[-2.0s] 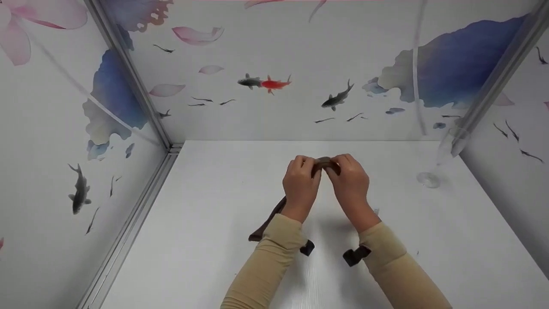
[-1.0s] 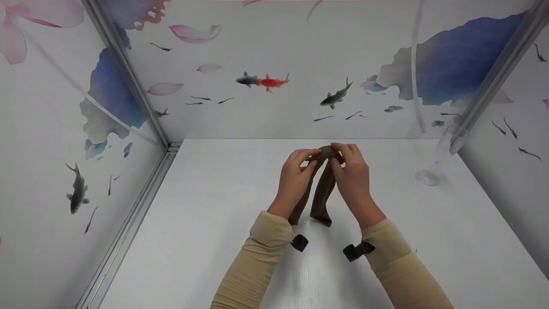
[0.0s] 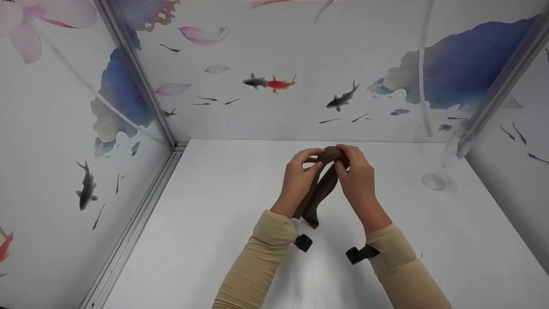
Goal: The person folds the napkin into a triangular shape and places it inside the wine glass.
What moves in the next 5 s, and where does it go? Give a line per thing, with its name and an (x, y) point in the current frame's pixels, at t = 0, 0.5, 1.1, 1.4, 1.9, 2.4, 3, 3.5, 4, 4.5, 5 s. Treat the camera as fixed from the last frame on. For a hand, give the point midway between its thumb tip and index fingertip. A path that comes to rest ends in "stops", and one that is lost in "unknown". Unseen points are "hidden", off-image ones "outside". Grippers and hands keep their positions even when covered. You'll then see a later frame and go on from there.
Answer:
brown cloth napkin: (328, 159) (325, 160) (327, 167) (327, 169) (324, 176) (325, 178) (327, 178) (325, 182) (323, 180) (305, 177) (302, 175)
left hand: (327, 158) (327, 157) (326, 165) (324, 171) (326, 184) (329, 183) (326, 182) (327, 185) (323, 183) (307, 178) (303, 177)
right hand: (340, 154) (339, 151) (340, 151) (340, 151) (336, 156) (335, 161) (331, 171) (335, 167) (339, 167) (380, 177) (430, 167)

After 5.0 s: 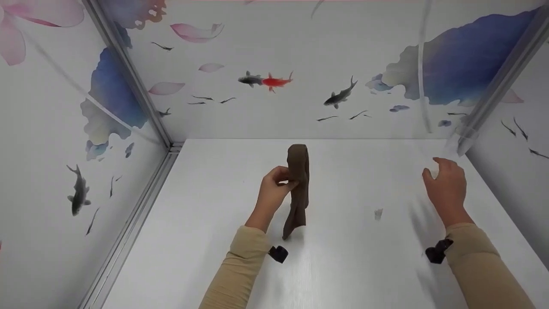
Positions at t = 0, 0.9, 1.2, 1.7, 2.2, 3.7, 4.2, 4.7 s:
clear stemmed wine glass: (451, 149) (451, 149) (451, 146) (441, 156) (434, 164) (363, 180) (341, 180) (333, 181)
right hand: (431, 165) (455, 144) (456, 146) (454, 148) (442, 150) (372, 163) (349, 166) (339, 169)

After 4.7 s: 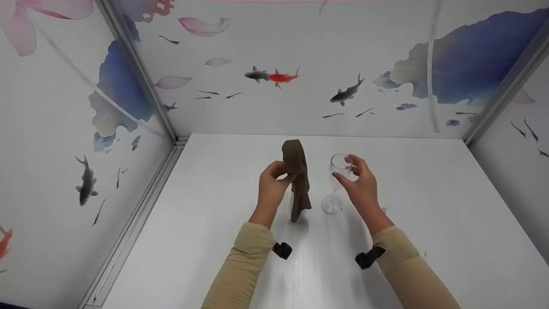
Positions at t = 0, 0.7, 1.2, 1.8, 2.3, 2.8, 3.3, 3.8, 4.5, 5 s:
brown cloth napkin: (298, 169) (297, 167) (297, 170) (294, 183) (294, 182) (298, 184) (301, 186) (301, 184) (292, 188) (282, 187)
left hand: (299, 171) (298, 171) (301, 173) (299, 183) (293, 184) (296, 191) (300, 196) (302, 200) (298, 195) (292, 192)
right hand: (344, 166) (344, 171) (315, 177) (307, 177) (298, 187) (298, 192) (306, 186) (304, 190) (297, 190) (286, 192)

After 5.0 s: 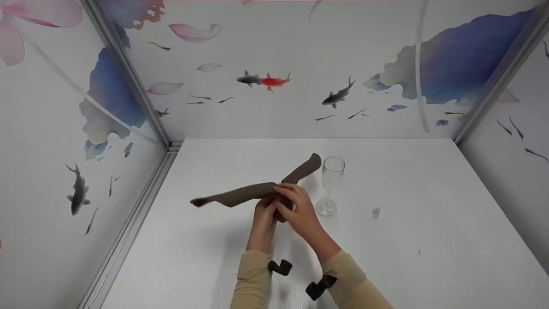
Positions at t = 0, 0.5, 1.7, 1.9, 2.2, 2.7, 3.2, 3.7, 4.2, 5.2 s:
brown cloth napkin: (276, 191) (277, 191) (273, 180) (277, 175) (286, 169) (305, 162) (320, 155) (332, 148) stops
left hand: (286, 195) (280, 190) (275, 178) (279, 175) (288, 169) (306, 165) (322, 158) (330, 151) stops
right hand: (280, 195) (284, 189) (283, 187) (284, 183) (291, 178) (307, 172) (323, 162) (337, 155) (340, 155) (340, 160)

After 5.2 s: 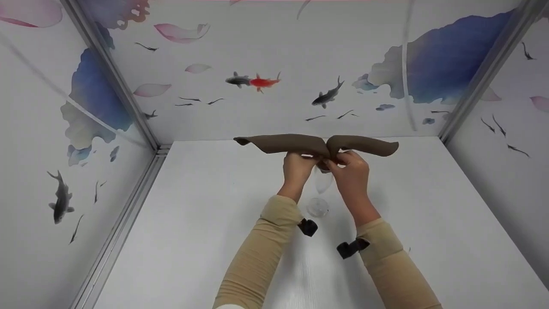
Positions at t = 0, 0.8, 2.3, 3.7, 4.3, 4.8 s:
left hand: (320, 154) (321, 159) (328, 171) (329, 172) stops

